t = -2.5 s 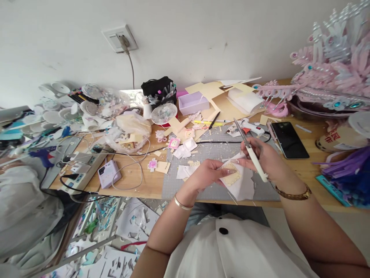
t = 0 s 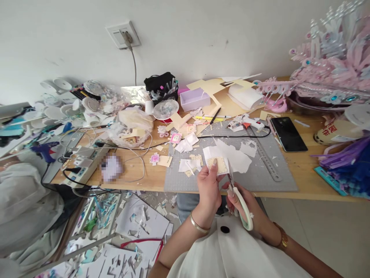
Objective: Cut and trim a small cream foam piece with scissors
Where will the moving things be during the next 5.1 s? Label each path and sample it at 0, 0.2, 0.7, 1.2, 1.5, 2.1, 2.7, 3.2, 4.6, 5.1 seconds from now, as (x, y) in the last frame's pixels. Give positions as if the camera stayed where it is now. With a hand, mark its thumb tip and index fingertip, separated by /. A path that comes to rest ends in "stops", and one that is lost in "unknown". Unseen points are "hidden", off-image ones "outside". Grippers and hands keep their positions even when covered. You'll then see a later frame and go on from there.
scissors with pale green handles: (236, 192) (237, 192) (237, 191) (258, 175) (263, 165) (269, 162) (272, 162) (294, 164) (321, 175) (252, 199)
thin white sheet: (230, 157) (231, 157) (229, 155) (229, 159) (235, 151) (238, 150) (241, 150) (248, 149) (247, 153) (247, 152)
left hand: (217, 159)/(220, 161) (218, 158)/(221, 160) (216, 153)/(219, 155) (220, 162)/(222, 162) (218, 161)/(218, 159) (221, 159)/(219, 155) (223, 158)/(222, 154) (225, 155)/(224, 154) stops
right hand: (223, 192)/(224, 194) (223, 192)/(224, 194) (229, 191)/(225, 194) (246, 167)/(245, 169) (241, 157)/(244, 152) (247, 154)/(250, 149) (250, 155)/(254, 150) (270, 153)/(282, 156) (313, 160)/(310, 161) (239, 202)/(238, 206)

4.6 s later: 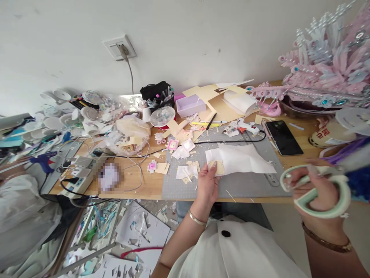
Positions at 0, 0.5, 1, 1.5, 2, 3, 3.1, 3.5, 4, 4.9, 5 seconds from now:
scissors with pale green handles: (312, 181) (248, 206) (244, 201) (242, 199) (240, 198) (241, 198) (241, 198) (241, 198) (241, 197) stops
left hand: (220, 163)/(217, 160) (220, 161)/(217, 159) (222, 162)/(220, 160) (224, 162)/(221, 162) (225, 164)/(221, 161) (227, 164)/(224, 163) (228, 164)/(224, 163) (227, 164)/(223, 163) (226, 163)/(222, 161) (226, 166)/(223, 163) (226, 166)/(223, 164)
right hand: (304, 167)/(302, 166) (235, 210)/(235, 213) (234, 202)/(229, 205) (228, 199)/(228, 202) (228, 198)/(228, 200) (229, 199)/(229, 200) (229, 200)/(229, 200) (228, 200)/(228, 200) (231, 198)/(228, 202) (233, 195)/(229, 203) (233, 193)/(229, 203)

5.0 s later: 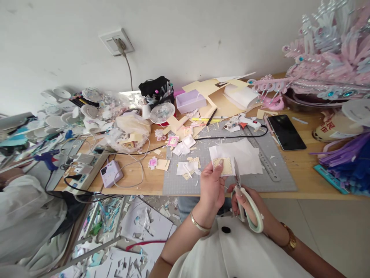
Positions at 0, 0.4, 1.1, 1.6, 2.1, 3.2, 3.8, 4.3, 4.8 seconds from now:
scissors with pale green handles: (241, 190) (241, 189) (241, 189) (241, 188) (242, 188) (249, 189) (249, 164) (243, 160) (242, 159)
small cream foam piece: (223, 166) (223, 167) (223, 167) (224, 168) (226, 167) (216, 161) (209, 162) stops
thin white sheet: (240, 157) (239, 157) (240, 158) (241, 157) (242, 157) (235, 154) (230, 153) stops
left hand: (227, 161)/(224, 159) (226, 161)/(223, 159) (227, 163)/(224, 160) (228, 164)/(225, 160) (229, 162)/(227, 161) (219, 154)/(216, 154) (213, 155)/(212, 155) (211, 157)/(211, 158) (212, 157)/(212, 159)
right hand: (234, 188)/(230, 198) (233, 188)/(233, 202) (234, 188)/(235, 204) (233, 185)/(233, 201) (231, 187)/(234, 201) (250, 186)/(233, 198) (243, 168)/(242, 176) (237, 165)/(242, 175) (237, 166)/(238, 174)

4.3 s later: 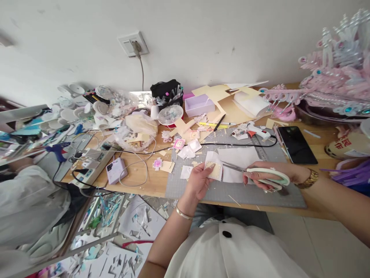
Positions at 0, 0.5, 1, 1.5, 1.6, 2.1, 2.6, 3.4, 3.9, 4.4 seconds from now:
scissors with pale green handles: (251, 171) (249, 170) (252, 171) (253, 171) (253, 171) (254, 171) (255, 171) (266, 181) (261, 175) (259, 174)
right hand: (245, 176)/(248, 186) (245, 177)/(244, 184) (250, 179)/(243, 183) (251, 182)/(245, 185) (250, 182)/(245, 185) (249, 181)/(246, 184) (249, 182)/(247, 182) (278, 200)/(248, 187) (269, 185)/(252, 186) (264, 183)/(252, 185)

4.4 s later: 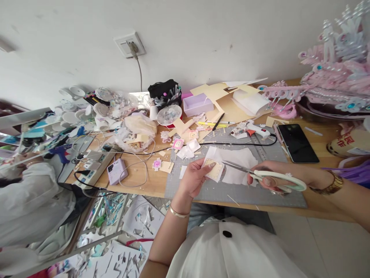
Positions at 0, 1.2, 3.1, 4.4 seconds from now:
scissors with pale green handles: (257, 174) (248, 173) hidden (243, 177)
right hand: (262, 183)/(251, 185) (243, 187)/(240, 183) unknown

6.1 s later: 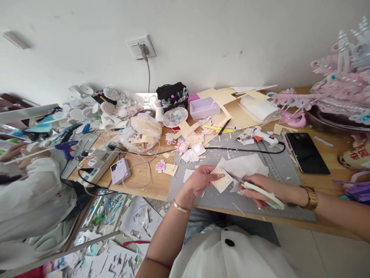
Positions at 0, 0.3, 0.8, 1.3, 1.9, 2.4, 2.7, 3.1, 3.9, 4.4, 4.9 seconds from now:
scissors with pale green handles: (246, 185) (246, 186) (245, 186) (245, 186) (243, 186) (275, 138) (250, 135) (250, 139) stops
small cream foam piece: (221, 179) (221, 180) (221, 180) (222, 182) (222, 182) (210, 145) (225, 139) (228, 144) stops
thin white sheet: (245, 169) (245, 169) (245, 169) (245, 170) (245, 170) (244, 181) stops
left hand: (227, 176)/(229, 176) (229, 177)/(230, 176) (229, 180)/(230, 179) (229, 182)/(230, 180) (230, 180)/(230, 179) (216, 144)/(210, 141) (232, 134)/(226, 134) (231, 142)/(230, 139) (233, 146)/(222, 150) (234, 148)/(224, 149) (226, 140)/(219, 142)
right hand: (237, 197)/(246, 198) (242, 204)/(242, 199) (245, 207)/(240, 200) (246, 206)/(242, 198) (238, 202)/(243, 199) (252, 155)/(258, 145) (230, 144)/(242, 138) (230, 145)/(242, 140) (232, 148)/(243, 142) stops

